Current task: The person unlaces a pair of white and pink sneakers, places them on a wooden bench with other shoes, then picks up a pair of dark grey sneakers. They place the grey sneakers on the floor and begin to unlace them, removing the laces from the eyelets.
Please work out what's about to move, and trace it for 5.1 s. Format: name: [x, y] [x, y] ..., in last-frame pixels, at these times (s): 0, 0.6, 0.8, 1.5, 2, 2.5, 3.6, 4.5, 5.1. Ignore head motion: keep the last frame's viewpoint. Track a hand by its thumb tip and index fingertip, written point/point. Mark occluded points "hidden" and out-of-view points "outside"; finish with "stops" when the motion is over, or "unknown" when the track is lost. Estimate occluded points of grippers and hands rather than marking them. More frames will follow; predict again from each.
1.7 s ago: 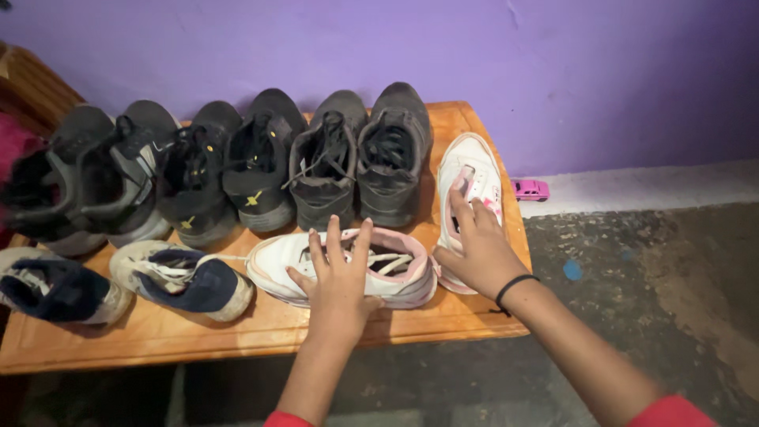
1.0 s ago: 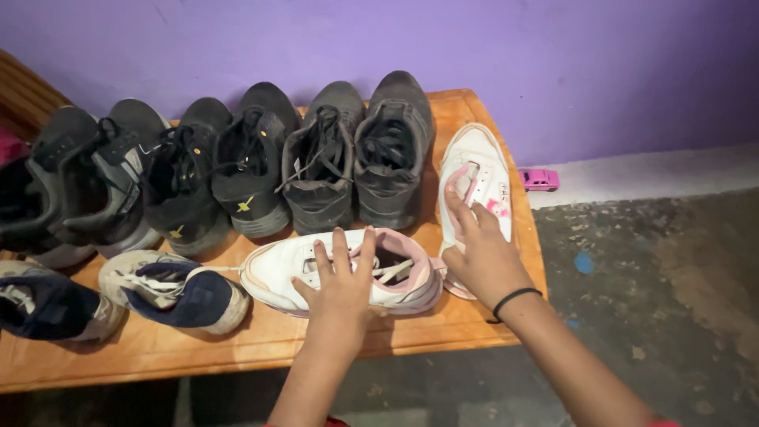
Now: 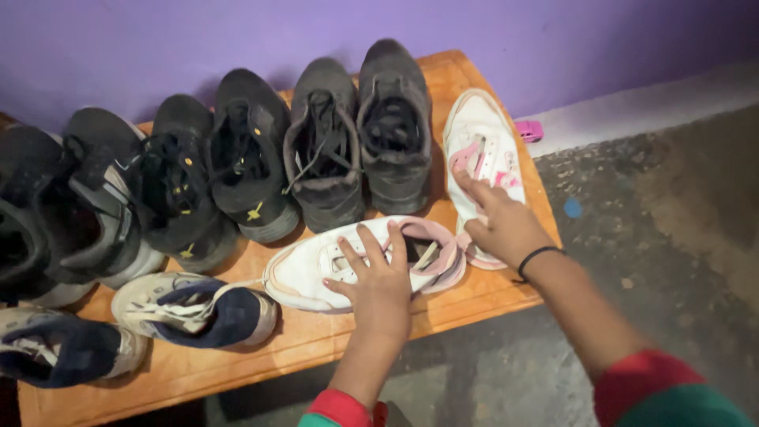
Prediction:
black shoelace: [320, 140] [320, 140] [320, 140] [320, 140] [320, 140] [320, 140] [371, 111] [293, 109] [206, 141]
left hand: [394, 283]/[391, 223] [399, 280]/[399, 230] [399, 281]/[399, 227] [399, 285]/[397, 229] [391, 217]/[361, 170] [338, 159]/[313, 104] outside [175, 22]/[217, 40] [36, 165]/outside
right hand: [474, 225]/[463, 174] [489, 233]/[476, 178] [488, 227]/[477, 174] [481, 214]/[482, 166] [494, 154]/[496, 137] [395, 92]/[394, 60] [350, 53]/[341, 45] [223, 90]/[255, 76] [104, 98]/[114, 110]

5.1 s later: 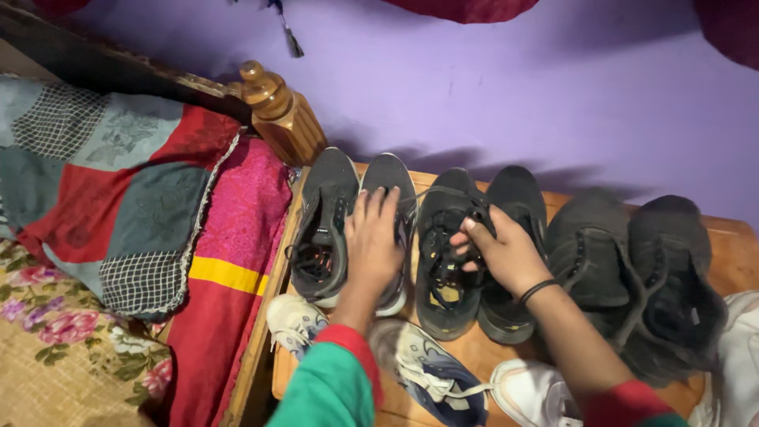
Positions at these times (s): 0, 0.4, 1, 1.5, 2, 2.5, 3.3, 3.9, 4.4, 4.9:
black shoelace: [472, 225] [469, 219] [339, 146] [356, 184] [409, 212] [463, 234] [604, 303] [637, 322] [626, 308] [584, 299]
left hand: [394, 237]/[393, 190] [381, 247]/[387, 222] [318, 156]/[323, 131] [345, 164]/[355, 164] [404, 212]/[419, 201] [457, 240]/[476, 223] [576, 286]/[561, 287] [446, 223]/[442, 217] [442, 272]/[463, 230] [462, 261]/[451, 244]
right hand: [468, 222]/[462, 223] [458, 224]/[466, 209] [390, 267]/[382, 218] [375, 280]/[382, 250] [408, 272]/[412, 259] [458, 234]/[486, 219] [600, 302]/[618, 293] [664, 322]/[658, 317] [633, 308]/[625, 300] [586, 296]/[579, 290]

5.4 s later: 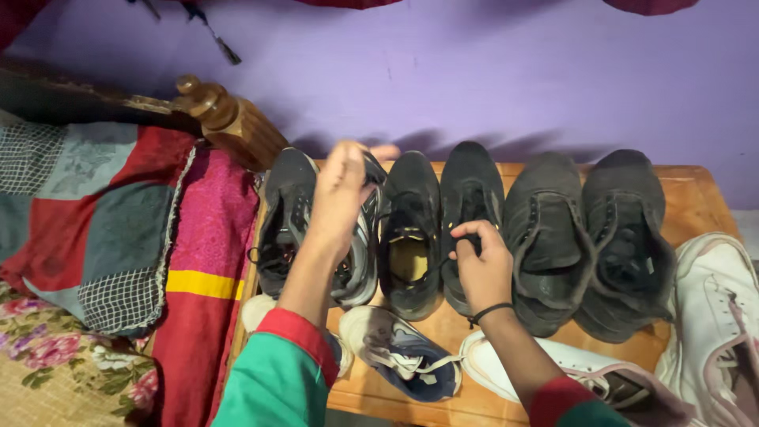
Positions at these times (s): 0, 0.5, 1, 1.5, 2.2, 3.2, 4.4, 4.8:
black shoelace: [468, 243] [373, 134] [379, 229] [356, 117] [466, 192] [607, 164] [533, 248] [528, 234]
left hand: [354, 146]/[369, 160] [353, 108]/[375, 123] [379, 178]/[389, 236] [338, 68]/[338, 147] [453, 144]/[476, 198] [621, 162]/[599, 156] [532, 278]/[518, 250] [534, 283]/[530, 248]
right hand: [462, 240]/[456, 234] [412, 262]/[407, 256] [438, 220]/[428, 209] [409, 259]/[422, 207] [497, 131]/[467, 166] [642, 149]/[576, 156] [660, 225]/[641, 221] [585, 291]/[585, 291]

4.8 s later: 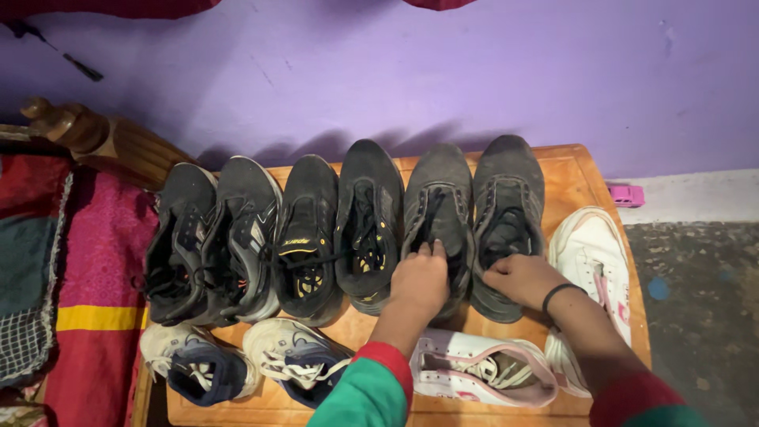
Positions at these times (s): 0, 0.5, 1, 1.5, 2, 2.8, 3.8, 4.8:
dark grey sneaker with orange insole: [180, 243] [180, 243] [180, 243] [180, 243] [180, 243] [196, 228] [189, 228] [206, 228]
dark grey sneaker with orange insole: [243, 240] [243, 240] [243, 240] [243, 240] [243, 240] [235, 226] [266, 229] [261, 226]
black shoelace: [432, 228] [439, 235] [432, 229] [423, 246] [423, 246] hidden hidden hidden
left hand: [439, 275]/[435, 241] [466, 272]/[450, 272] [445, 267]/[430, 267] [366, 242]/[386, 273] [252, 244]/[219, 226] [208, 264]/[152, 245] [193, 252]/[170, 229] [195, 268]/[189, 246]
right hand: [486, 278]/[490, 277] [508, 247]/[514, 246] [485, 258]/[488, 243] [444, 237]/[437, 231] [332, 256]/[333, 221] [244, 250]/[254, 209] [274, 256]/[289, 221] [278, 246]/[284, 216]

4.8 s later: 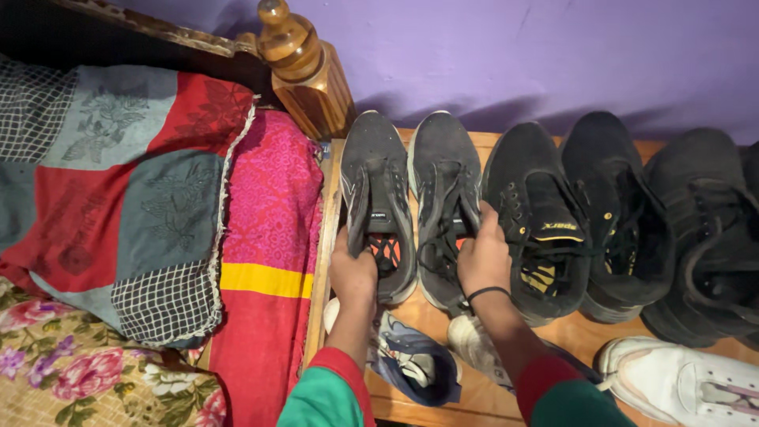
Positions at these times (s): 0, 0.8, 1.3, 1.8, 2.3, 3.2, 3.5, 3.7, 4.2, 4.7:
dark grey sneaker with orange insole: [376, 204] [390, 182] [452, 184] [575, 208] outside outside outside outside outside outside
dark grey sneaker with orange insole: [446, 210] [486, 196] [591, 212] outside outside outside outside outside outside outside
left hand: [365, 253]/[353, 224] [364, 239]/[350, 204] [418, 244]/[408, 204] [522, 278]/[504, 224] [737, 421]/[680, 332] outside outside outside outside outside
right hand: [475, 240]/[483, 202] [524, 232]/[536, 187] [640, 254]/[649, 200] outside outside outside outside outside outside outside

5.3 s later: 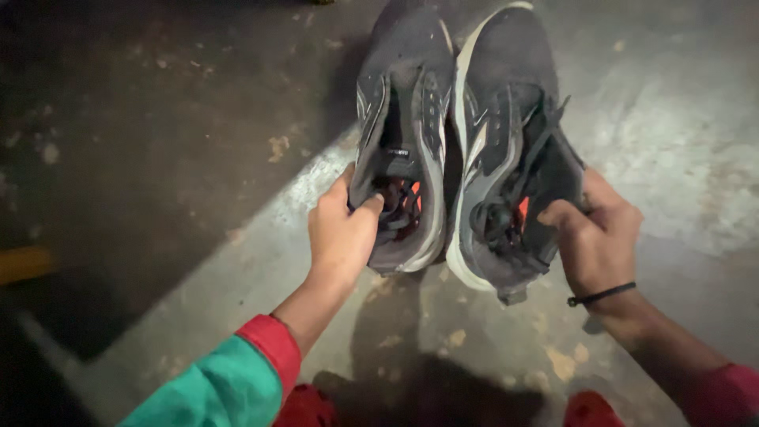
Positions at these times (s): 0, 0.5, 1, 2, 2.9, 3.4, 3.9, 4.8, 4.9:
dark grey sneaker with orange insole: [404, 136] [407, 139] [404, 152] [410, 198] stops
dark grey sneaker with orange insole: [510, 152] [496, 152] [493, 162] [490, 204] stops
black shoelace: [510, 202] [510, 202] [510, 202] [510, 202] [479, 182] [456, 151] [553, 10] [518, 78] [519, 78]
left hand: [375, 198]/[358, 158] [381, 205]/[357, 166] [380, 222]/[350, 182] [453, 248]/[449, 203] [415, 138]/[412, 138] [333, 80]/[337, 90] outside [507, 177]/[493, 165] [517, 173]/[502, 164]
right hand: [551, 214]/[544, 171] [530, 221]/[537, 162] [527, 225]/[528, 175] [500, 227]/[496, 192] [514, 173]/[515, 153] [520, 154]/[514, 143] [592, 99]/[575, 102] [543, 153]/[550, 100] [541, 147]/[550, 97]

